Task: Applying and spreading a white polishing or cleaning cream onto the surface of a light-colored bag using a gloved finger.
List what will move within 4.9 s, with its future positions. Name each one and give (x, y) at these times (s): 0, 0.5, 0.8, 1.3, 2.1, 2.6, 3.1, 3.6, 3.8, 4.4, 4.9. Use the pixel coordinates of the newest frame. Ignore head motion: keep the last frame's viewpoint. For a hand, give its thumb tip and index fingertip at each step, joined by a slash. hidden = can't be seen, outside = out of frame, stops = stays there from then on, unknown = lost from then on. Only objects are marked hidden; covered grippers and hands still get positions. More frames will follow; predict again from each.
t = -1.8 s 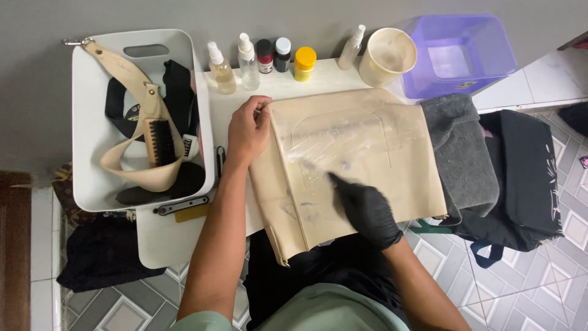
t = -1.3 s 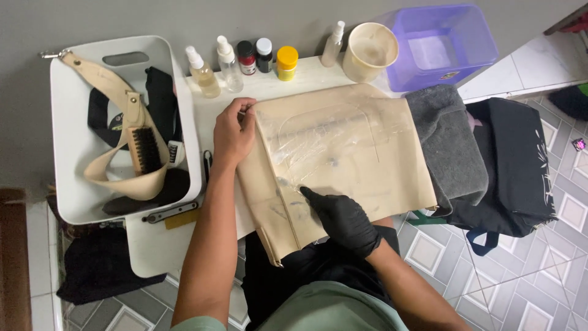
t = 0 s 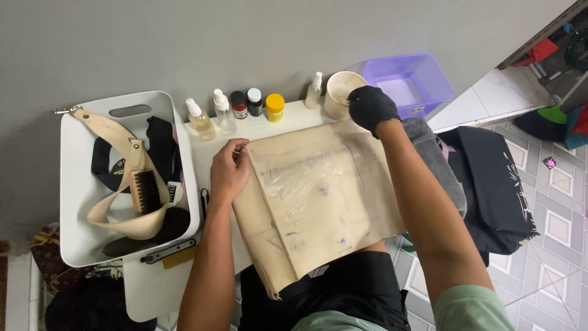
small toothbrush: hidden (373, 169) (354, 184) (338, 201) (376, 183) (324, 210) (331, 202) (326, 213) (334, 212) (320, 224) (323, 223)
right hand: (350, 103)/(349, 99) (381, 186)/(376, 181) (361, 203)/(357, 184) (351, 218)/(345, 209) (380, 198)/(378, 197) (370, 196)/(369, 185) (343, 223)/(337, 209) (336, 219)/(333, 208) (340, 230)/(338, 218) (336, 251)/(324, 221) (338, 256)/(329, 226)

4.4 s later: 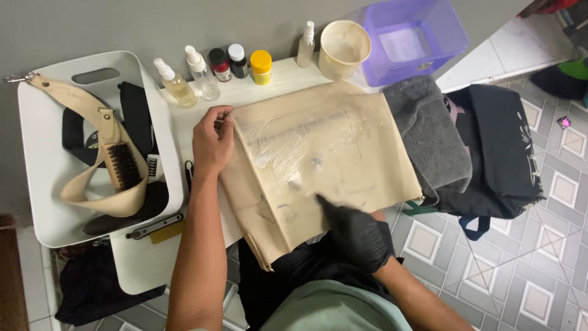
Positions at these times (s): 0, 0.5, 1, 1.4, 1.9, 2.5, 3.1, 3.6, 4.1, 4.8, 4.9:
small toothbrush: (313, 195) (317, 194) (331, 195) (305, 234) (306, 226) (310, 198) (329, 171) (398, 151) (323, 166) (303, 123) (288, 142)
right hand: (330, 223)/(317, 192) (331, 227)/(323, 197) (347, 218)/(339, 197) (318, 254)/(308, 235) (321, 250)/(310, 225) (330, 222)/(320, 194) (340, 190)/(334, 177) (402, 167)/(402, 150) (339, 186)/(327, 164) (313, 143)/(305, 125) (297, 164)/(291, 143)

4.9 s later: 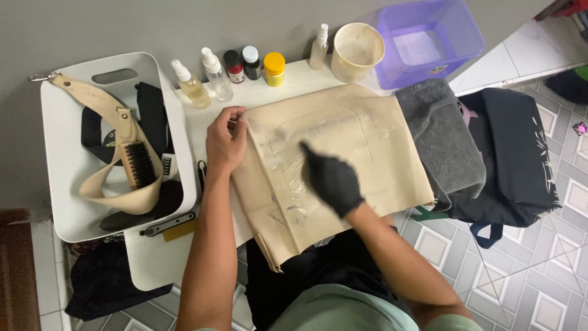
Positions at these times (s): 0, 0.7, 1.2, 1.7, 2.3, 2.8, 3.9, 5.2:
small toothbrush: (300, 143) (317, 163) (303, 178) (298, 174) (306, 200) (325, 238) (355, 207) (362, 55)
right hand: (308, 166)/(302, 145) (329, 176)/(318, 163) (316, 188)/(303, 177) (311, 186)/(298, 172) (327, 219)/(311, 198) (349, 262)/(333, 237) (358, 226)/(365, 213) (370, 58)/(370, 53)

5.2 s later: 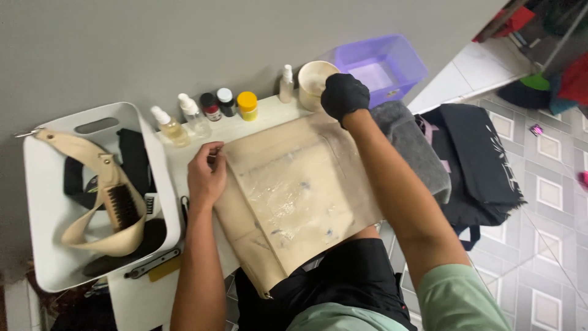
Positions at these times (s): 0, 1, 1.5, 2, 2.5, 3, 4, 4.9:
small toothbrush: (323, 87) (312, 175) (376, 163) (364, 139) (342, 131) (315, 140) (350, 143) (376, 165)
right hand: (331, 90)/(330, 86) (325, 192)/(318, 179) (379, 180)/(380, 177) (369, 148)/(367, 139) (350, 144)/(351, 132) (324, 147)/(317, 139) (359, 159)/(353, 146) (381, 181)/(379, 172)

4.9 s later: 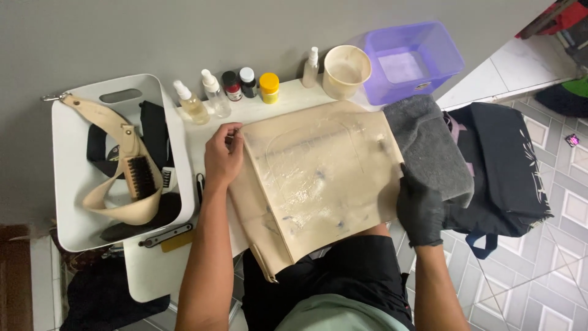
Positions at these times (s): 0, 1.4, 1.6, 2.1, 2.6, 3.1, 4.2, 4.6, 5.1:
small toothbrush: (397, 162) (399, 176) (338, 188) (354, 179) (340, 182) (311, 195) (337, 160) (306, 182) (328, 173)
right hand: (401, 179)/(400, 169) (398, 190)/(397, 178) (351, 206)/(343, 189) (361, 197)/(360, 184) (353, 200)/(349, 193) (325, 209)/(317, 197) (344, 177)/(343, 171) (324, 196)/(316, 181) (341, 190)/(332, 177)

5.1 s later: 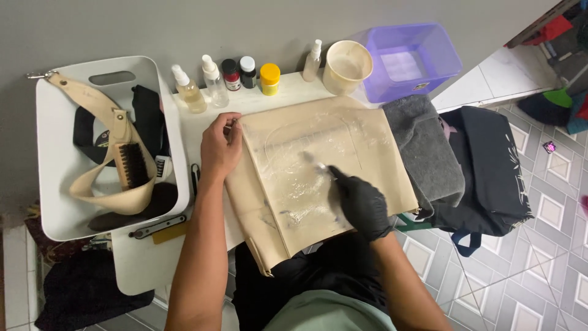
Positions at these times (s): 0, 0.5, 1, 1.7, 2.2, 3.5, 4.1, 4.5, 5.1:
beige leather bag: (318, 177) (321, 180) (322, 185) (309, 185) (319, 182) stops
small toothbrush: (325, 168) (403, 183) (416, 172) (409, 135) (396, 133) (309, 155) (306, 149) (295, 167) (306, 150)
left hand: (236, 125)/(240, 118) (238, 135)/(244, 125) (238, 148)/(240, 133) (218, 164)/(221, 150) (243, 175)/(236, 164) (269, 139)/(270, 131) stops
right hand: (339, 185)/(330, 172) (397, 188)/(404, 177) (406, 190)/(413, 186) (403, 158)/(410, 157) (398, 139)/(397, 136) (325, 175)/(311, 155) (317, 163)/(308, 147) (308, 180)/(298, 171) (311, 157)/(309, 143)

